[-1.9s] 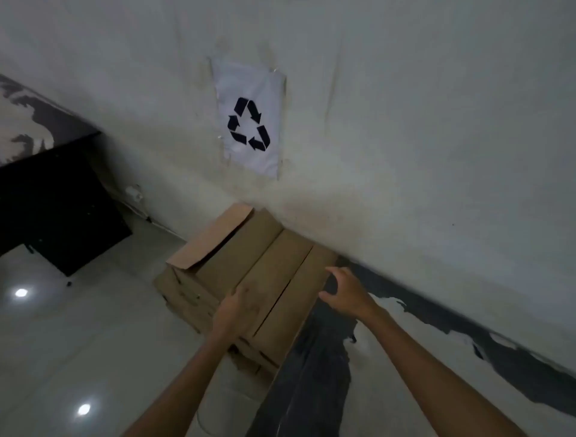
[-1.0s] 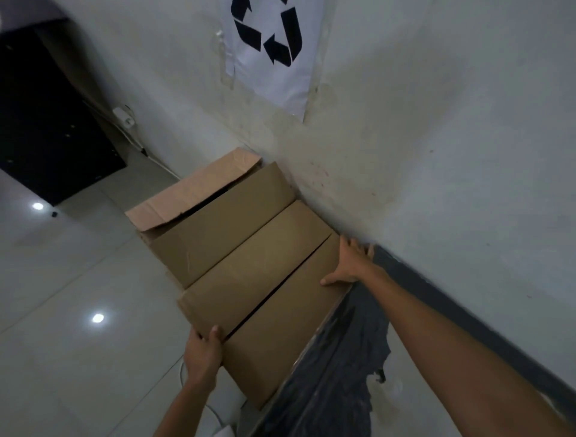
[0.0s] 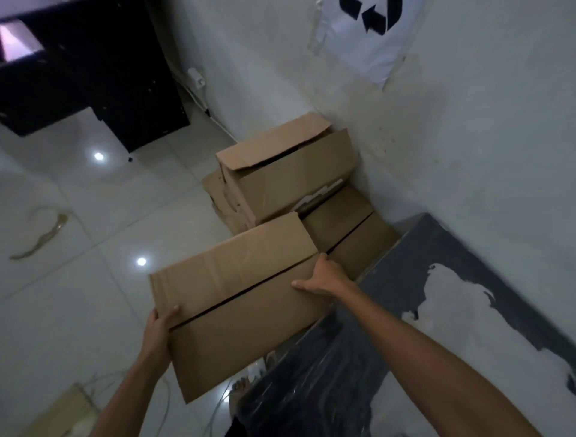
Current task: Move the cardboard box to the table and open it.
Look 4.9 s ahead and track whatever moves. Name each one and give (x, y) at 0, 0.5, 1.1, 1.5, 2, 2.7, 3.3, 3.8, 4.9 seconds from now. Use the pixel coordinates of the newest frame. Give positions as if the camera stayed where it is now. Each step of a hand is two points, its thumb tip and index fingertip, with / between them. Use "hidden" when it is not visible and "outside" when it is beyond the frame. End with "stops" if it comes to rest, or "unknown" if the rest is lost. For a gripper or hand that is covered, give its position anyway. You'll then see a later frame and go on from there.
brown cardboard box marked PICO: (241, 297) (158, 310) (326, 362) outside outside outside outside outside outside
left hand: (180, 305)/(176, 302) (43, 309)/(52, 294) (207, 326)/(199, 293) (439, 423)/(411, 375) outside outside outside outside outside
right hand: (292, 280)/(326, 251) (229, 294)/(268, 261) (424, 370)/(465, 321) outside outside outside outside outside outside

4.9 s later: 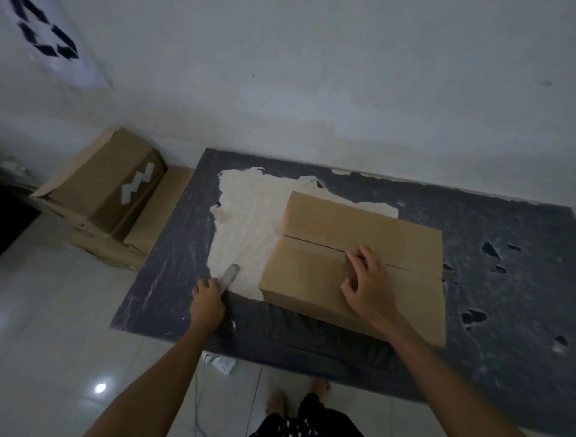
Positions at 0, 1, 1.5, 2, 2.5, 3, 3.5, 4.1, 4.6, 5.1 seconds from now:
clear and green box cutter: (222, 285) (332, 242) (316, 233) (314, 235) (317, 236) (341, 243) (418, 264) (461, 276) (466, 278) (469, 276)
left hand: (218, 299)/(217, 284) (286, 242)/(276, 219) (285, 242)/(287, 216) (285, 243)/(288, 214) (286, 245)/(288, 214) (306, 243)/(304, 217) (317, 248)/(307, 226) (354, 263)/(340, 246) (400, 277)/(391, 264) (411, 282)/(387, 268)
right hand: (346, 280)/(349, 262) (335, 249)/(323, 231) (326, 235)/(308, 218) (325, 228)/(303, 219) (329, 227)/(304, 221) (348, 238)/(323, 231) (436, 253)/(392, 250) (490, 269)/(437, 257) (503, 279)/(460, 263) (499, 268)/(458, 258)

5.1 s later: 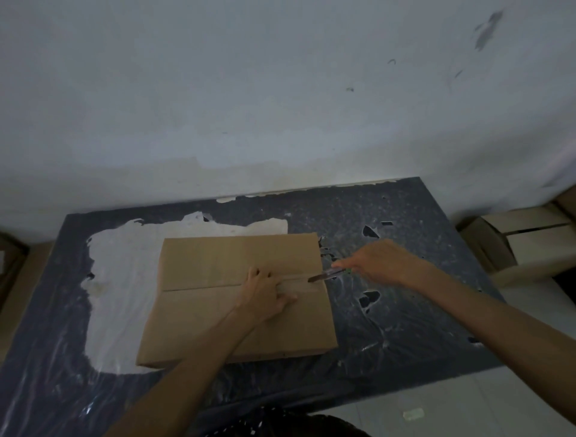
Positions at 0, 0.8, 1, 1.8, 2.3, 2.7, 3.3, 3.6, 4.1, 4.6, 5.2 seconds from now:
brown cardboard box marked PICO: (239, 298) (238, 299) (238, 299) (227, 291) (231, 285) stops
clear and green box cutter: (335, 272) (346, 270) (340, 267) (330, 275) (330, 280) (331, 288) (329, 303) (329, 306) (330, 310) (335, 325) (328, 317)
left hand: (295, 293)/(277, 285) (302, 288)/(291, 284) (306, 289)/(297, 283) (302, 297)/(281, 291) (300, 297)/(283, 292) (300, 302)/(288, 296) (291, 287)/(286, 302) (295, 290)/(286, 305) (298, 293)/(288, 308) (293, 292)/(283, 308) (294, 292)/(284, 312)
right hand: (356, 256)/(325, 257) (360, 257)/(344, 258) (348, 253)/(338, 259) (341, 275)/(327, 269) (340, 274)/(327, 270) (344, 285)/(331, 280) (343, 304)/(328, 293) (342, 303)/(334, 299) (344, 310)/(331, 302) (345, 332)/(337, 313) (340, 320)/(329, 304)

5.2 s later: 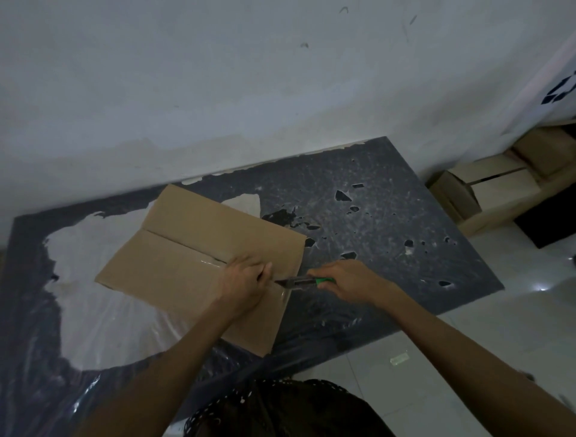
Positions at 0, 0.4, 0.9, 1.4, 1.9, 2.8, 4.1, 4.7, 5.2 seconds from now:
brown cardboard box marked PICO: (207, 265) (206, 265) (206, 264) (204, 264) (199, 257) (202, 257) (194, 265) (195, 267) (195, 272)
clear and green box cutter: (306, 282) (302, 288) (300, 294) (294, 298) (288, 303) (295, 296) (278, 291) (290, 292) (294, 284)
left hand: (269, 263)/(262, 283) (264, 261)/(254, 282) (260, 262)/(247, 281) (257, 263)/(244, 282) (251, 257)/(240, 277) (230, 259)/(235, 249) (241, 260)/(252, 234) (241, 268)/(263, 246) (244, 267)/(261, 252)
right hand: (318, 282)/(306, 269) (314, 289)/(302, 274) (311, 301)/(305, 283) (302, 302)/(295, 282) (295, 310)/(291, 293) (295, 308)/(300, 299) (283, 330)/(275, 287) (293, 330)/(287, 287) (294, 320)/(289, 281)

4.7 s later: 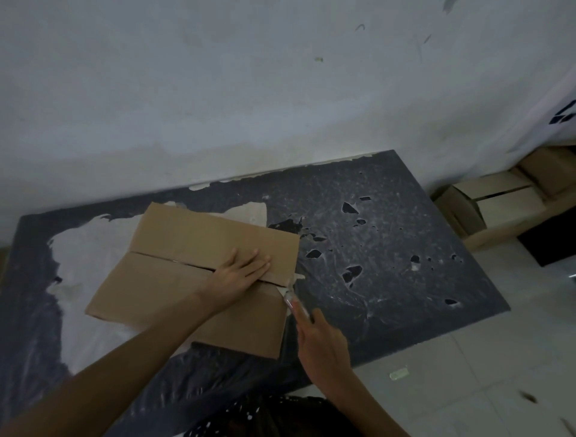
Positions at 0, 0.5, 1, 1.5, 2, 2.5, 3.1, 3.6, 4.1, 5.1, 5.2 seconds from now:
brown cardboard box marked PICO: (202, 277) (201, 282) (202, 282) (209, 287) (211, 287) (206, 290) (204, 294) (208, 297) (204, 302) stops
clear and green box cutter: (296, 305) (301, 299) (277, 265) (112, 266) (94, 297) (71, 291) (82, 303) (82, 321) (87, 338) stops
left hand: (247, 279)/(270, 258) (250, 278)/(268, 263) (262, 261)/(271, 263) (108, 259)/(124, 262) (125, 289)/(125, 276) (99, 276)/(99, 281) (112, 285)/(111, 281) (109, 301)/(109, 295) (114, 315)/(116, 309) (113, 313)/(113, 308) (113, 313)/(112, 306)
right hand: (298, 345)/(294, 301) (299, 335)/(295, 295) (275, 290)/(280, 253) (200, 270)/(182, 226) (187, 264)/(178, 236) (188, 259)/(173, 230) (186, 267)/(174, 238) (188, 275)/(174, 243) (185, 276)/(174, 248) (175, 290)/(143, 255) (161, 289)/(117, 253)

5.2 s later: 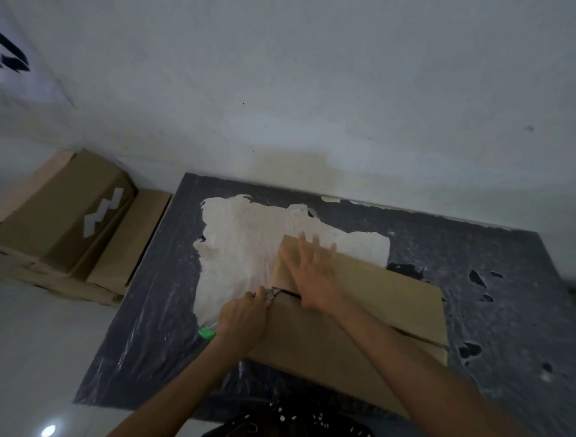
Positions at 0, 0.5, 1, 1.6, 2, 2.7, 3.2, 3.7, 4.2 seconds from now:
brown cardboard box marked PICO: (351, 326) (358, 334) (354, 335) (344, 338) (346, 340) (348, 342) (351, 345) (345, 345) (345, 343)
clear and green box cutter: (241, 312) (247, 315) (240, 317) (218, 312) (230, 321) (237, 322) (238, 328) (211, 310) (241, 301)
left hand: (268, 296)/(262, 287) (270, 298)/(264, 282) (265, 299)/(258, 292) (247, 297)/(239, 296) (260, 299)/(251, 301) (252, 304)/(249, 303) (253, 309)/(250, 305) (232, 312)/(224, 311) (253, 295)/(248, 304)
right hand: (307, 291)/(284, 244) (300, 291)/(283, 248) (295, 293)/(282, 251) (290, 298)/(283, 253) (289, 301)/(282, 256) (288, 300)/(281, 256) (288, 303)/(280, 261) (285, 308)/(289, 266) (293, 301)/(286, 292)

